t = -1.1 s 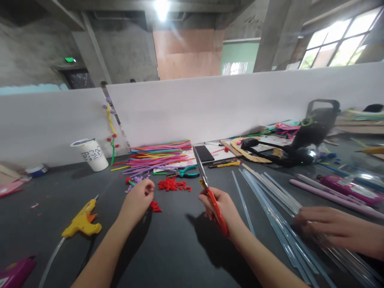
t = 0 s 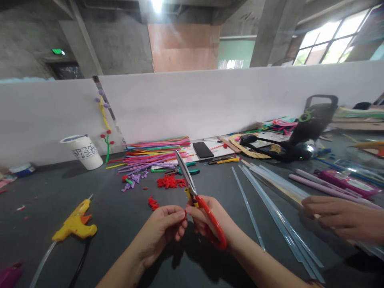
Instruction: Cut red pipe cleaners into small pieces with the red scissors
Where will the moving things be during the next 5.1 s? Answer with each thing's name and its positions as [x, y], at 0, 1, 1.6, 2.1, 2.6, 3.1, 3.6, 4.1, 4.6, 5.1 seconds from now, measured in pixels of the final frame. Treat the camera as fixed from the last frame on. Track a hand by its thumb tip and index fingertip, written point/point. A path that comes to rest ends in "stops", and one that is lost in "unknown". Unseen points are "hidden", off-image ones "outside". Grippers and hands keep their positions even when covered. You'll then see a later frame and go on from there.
scissors with red and yellow handles: [196, 198] [194, 205] [199, 220] [200, 221] [200, 220] [200, 220] [199, 221] [200, 221] [205, 212] [197, 208]
small red pipe cleaner piece: [185, 214] [185, 216] [164, 201] [165, 202] [164, 202] [163, 202] [163, 201] [163, 202] [170, 208] [189, 232]
left hand: [187, 213]/[186, 224] [186, 217]/[183, 216] [169, 208]/[168, 205] [168, 209]/[168, 205] [168, 207]/[168, 206] [167, 206]/[166, 205] [168, 206]/[166, 207] [168, 207]/[167, 209] [175, 210]/[174, 213] [192, 238]/[193, 242]
right hand: [185, 207]/[190, 215] [187, 213]/[192, 216] [200, 230]/[208, 228] [202, 232]/[211, 230] [203, 232]/[212, 228] [203, 233]/[212, 231] [203, 232]/[211, 233] [202, 232]/[214, 234] [203, 222]/[212, 231] [190, 226]/[191, 229]

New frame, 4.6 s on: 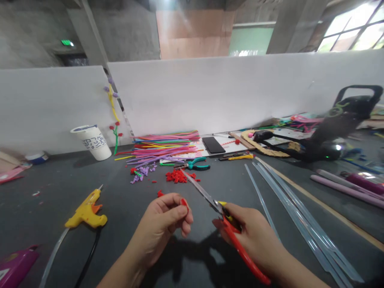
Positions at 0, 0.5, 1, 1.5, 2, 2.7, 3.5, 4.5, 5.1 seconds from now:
scissors with red and yellow handles: [220, 210] [212, 205] [203, 207] [213, 209] [210, 217] [209, 217] [209, 218] [211, 203] [211, 201]
small red pipe cleaner piece: [184, 204] [203, 230] [191, 213] [180, 198] [176, 195] [175, 195] [175, 194] [202, 226] [197, 215]
left hand: [189, 207]/[188, 210] [207, 237]/[209, 242] [207, 229]/[205, 228] [185, 203]/[183, 207] [181, 202]/[180, 200] [180, 203]/[181, 201] [180, 203]/[181, 202] [204, 227]/[205, 227] [203, 219]/[199, 221]
right hand: [218, 220]/[227, 231] [204, 224]/[205, 227] [208, 227]/[207, 225] [204, 222]/[215, 221] [210, 233]/[219, 229] [211, 233]/[221, 232] [210, 234]/[223, 235] [202, 219]/[206, 222] [202, 213]/[205, 218]

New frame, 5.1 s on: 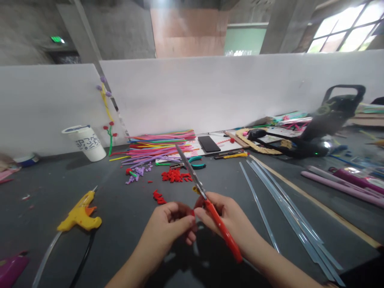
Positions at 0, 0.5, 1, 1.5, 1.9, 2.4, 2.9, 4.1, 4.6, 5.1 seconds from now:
scissors with red and yellow handles: [206, 199] [206, 215] [206, 214] [206, 215] [206, 215] [206, 216] [209, 209] [210, 190] [214, 186] [208, 189]
small red pipe cleaner piece: [193, 214] [171, 195] [170, 196] [171, 196] [171, 195] [171, 194] [173, 197] [196, 219] [193, 213] [175, 195]
left hand: [198, 217]/[194, 219] [176, 201]/[176, 200] [177, 201]/[176, 201] [175, 200]/[175, 199] [176, 201]/[176, 201] [175, 201]/[175, 203] [176, 201]/[175, 205] [196, 220]/[196, 231] [195, 215]/[193, 221] [172, 198]/[172, 203]
right hand: [197, 212]/[201, 217] [207, 232]/[213, 224] [209, 231]/[215, 222] [209, 230]/[216, 224] [210, 231]/[218, 228] [210, 232]/[219, 231] [212, 224]/[223, 229] [196, 209]/[200, 212] [200, 200]/[200, 205] [197, 198]/[204, 204]

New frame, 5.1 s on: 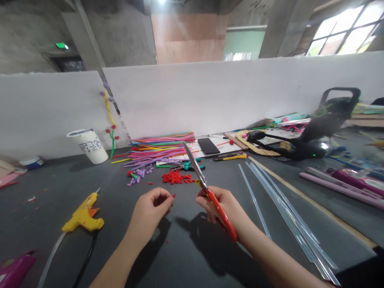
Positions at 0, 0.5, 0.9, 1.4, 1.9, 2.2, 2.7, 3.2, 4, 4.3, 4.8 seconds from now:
scissors with red and yellow handles: [206, 190] [200, 196] [200, 199] [202, 202] [199, 215] [198, 216] [198, 217] [197, 217] [203, 209] [207, 201] [205, 194]
small red pipe cleaner piece: [174, 196] [189, 210] [191, 218] [174, 197] [166, 195] [166, 195] [166, 194] [165, 193] [165, 193] [168, 193] [153, 194]
left hand: [171, 199]/[171, 204] [186, 211]/[186, 216] [193, 222]/[192, 225] [175, 200]/[173, 203] [168, 201]/[168, 203] [168, 202]/[168, 202] [168, 199]/[168, 201] [166, 199]/[167, 200] [166, 198]/[165, 198] [168, 196]/[168, 197] [149, 196]/[152, 201]
right hand: [195, 198]/[202, 204] [192, 208]/[194, 209] [196, 218]/[197, 216] [194, 217]/[201, 216] [200, 231]/[208, 228] [200, 233]/[208, 229] [200, 233]/[207, 230] [199, 231]/[207, 230] [199, 222]/[211, 228] [201, 209]/[213, 220] [204, 202]/[212, 208]

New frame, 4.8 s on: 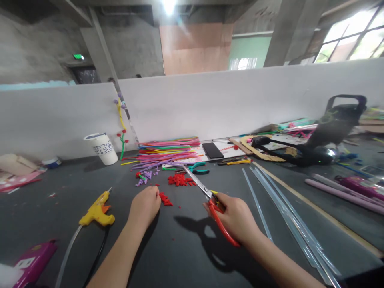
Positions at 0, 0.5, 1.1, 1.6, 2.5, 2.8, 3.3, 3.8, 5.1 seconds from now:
scissors with red and yellow handles: [209, 196] [214, 190] [208, 183] [209, 177] [205, 194] [207, 192] [205, 194] [198, 196] [204, 216]
small red pipe cleaner piece: hidden hidden hidden [189, 189] [184, 202] [194, 209] [201, 214] hidden [174, 194]
left hand: [157, 196]/[160, 201] [155, 188]/[156, 191] [194, 187]/[194, 181] [190, 188]/[191, 191] [184, 202]/[184, 202] [194, 209]/[193, 211] [198, 219]/[197, 214] [200, 215]/[199, 217] [177, 199]/[177, 200]
right hand: [208, 203]/[215, 210] [207, 194]/[216, 206] [202, 188]/[211, 197] [202, 188]/[204, 191] [205, 213]/[207, 211] [198, 206]/[199, 208] [201, 209]/[204, 212] [198, 213]/[201, 213] [202, 235]/[213, 228]

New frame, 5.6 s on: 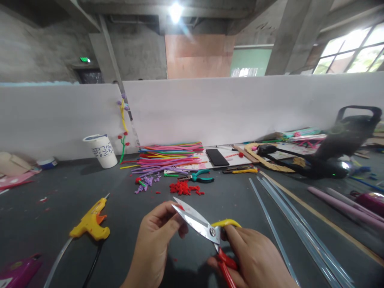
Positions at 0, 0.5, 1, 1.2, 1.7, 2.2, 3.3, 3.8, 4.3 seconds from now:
scissors with red and yellow handles: [213, 234] [213, 235] [213, 236] [213, 231] [217, 212] [207, 213] [212, 232] stops
small red pipe cleaner piece: [181, 207] [180, 207] [180, 207] [181, 203] [206, 238] hidden [178, 207] stops
left hand: [184, 213]/[184, 214] [184, 214]/[184, 217] [184, 213]/[185, 214] [184, 213]/[185, 211] [208, 244]/[206, 249] [209, 241]/[208, 238] [182, 214]/[181, 211] [184, 215]/[184, 212] [184, 213]/[184, 213]
right hand: [210, 255]/[224, 248] [211, 257]/[225, 252] [212, 257]/[228, 256] [213, 253]/[228, 254] [207, 230]/[209, 235] [213, 237]/[213, 237] [209, 257]/[222, 246] [210, 255]/[224, 248] [210, 254]/[222, 247]

